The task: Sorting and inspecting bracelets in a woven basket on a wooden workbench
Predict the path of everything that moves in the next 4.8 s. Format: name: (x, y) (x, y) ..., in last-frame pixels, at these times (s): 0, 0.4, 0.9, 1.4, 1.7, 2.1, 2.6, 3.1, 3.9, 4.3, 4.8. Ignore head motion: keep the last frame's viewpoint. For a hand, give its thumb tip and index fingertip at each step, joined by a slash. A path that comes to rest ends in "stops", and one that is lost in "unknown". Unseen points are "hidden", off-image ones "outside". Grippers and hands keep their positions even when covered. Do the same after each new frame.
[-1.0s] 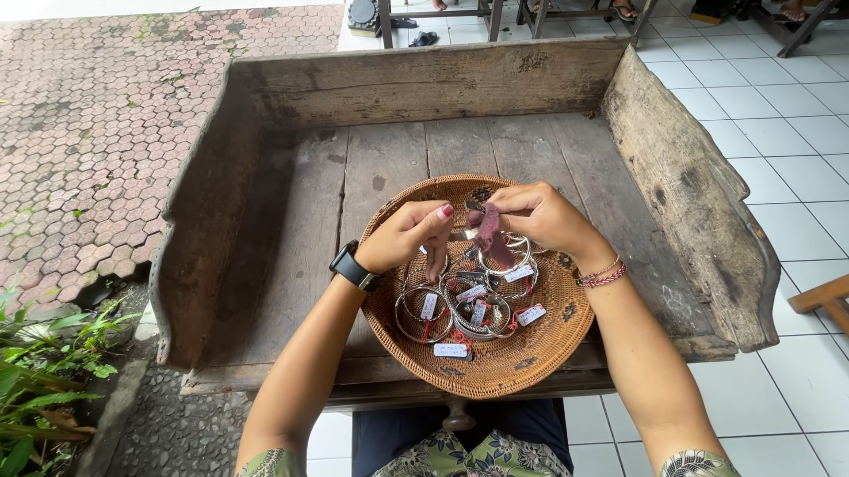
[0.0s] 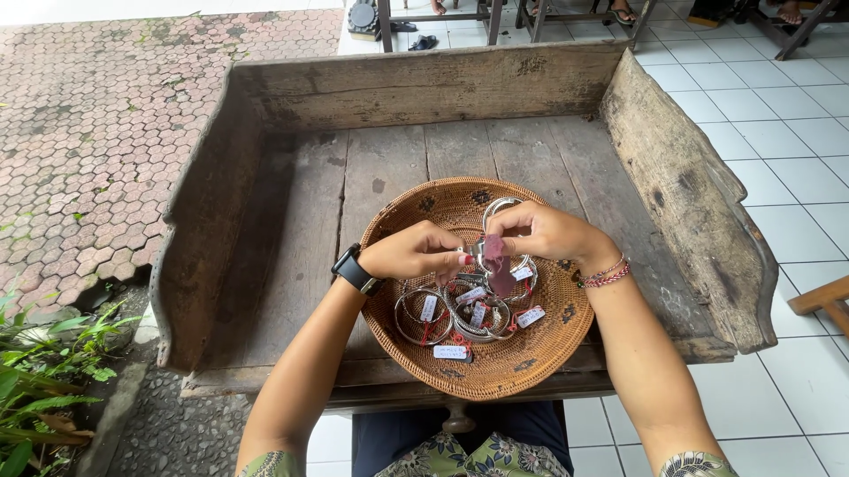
maroon polishing cloth: (497, 261) (494, 255) (493, 259) (490, 262) (493, 262) (491, 261) (493, 256) (492, 244) (492, 248) (502, 232) (492, 219)
silver bracelet with tag: (474, 253) (473, 250) (472, 250) (472, 249) (473, 247) (472, 247) (472, 246) (466, 239) (467, 241) (472, 235) (472, 219)
left hand: (469, 259)/(453, 279) (467, 259)/(450, 280) (468, 261)/(453, 283) (469, 262)/(457, 282) (468, 259)/(456, 279) (469, 260)/(458, 279) (468, 256)/(457, 274) (464, 240)/(453, 258) (464, 245)/(451, 265) (468, 236)/(465, 256) (454, 218)/(469, 223)
right hand: (486, 251)/(493, 260) (488, 258)/(489, 259) (483, 255)/(488, 260) (482, 251)/(489, 261) (480, 254)/(487, 259) (481, 249)/(482, 257) (480, 251)/(488, 255) (487, 237)/(480, 244) (490, 244)/(487, 247) (491, 218)/(491, 228) (489, 209)/(475, 203)

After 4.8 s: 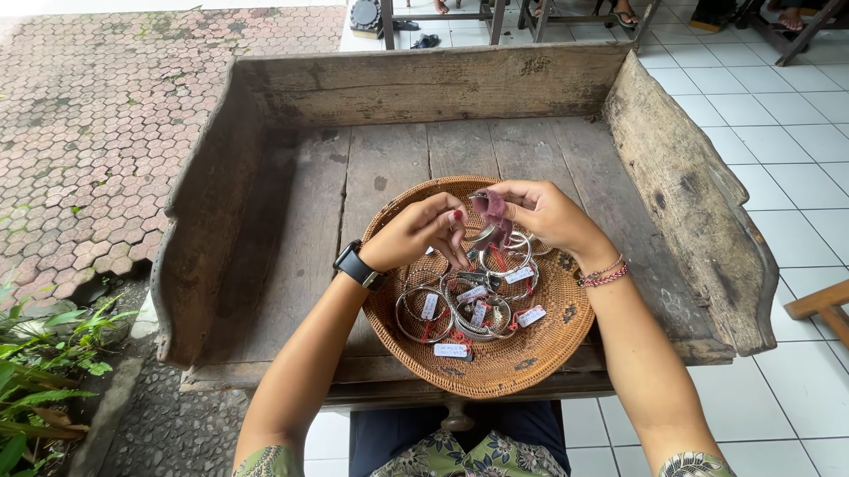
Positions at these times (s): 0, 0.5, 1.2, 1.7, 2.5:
maroon polishing cloth: (495, 219) (489, 222) (494, 228) (499, 242) (508, 235)
right hand: (492, 208)/(478, 203) (484, 211)/(475, 213) (484, 215)/(475, 214) (494, 221)/(488, 232) (496, 223)/(493, 231)

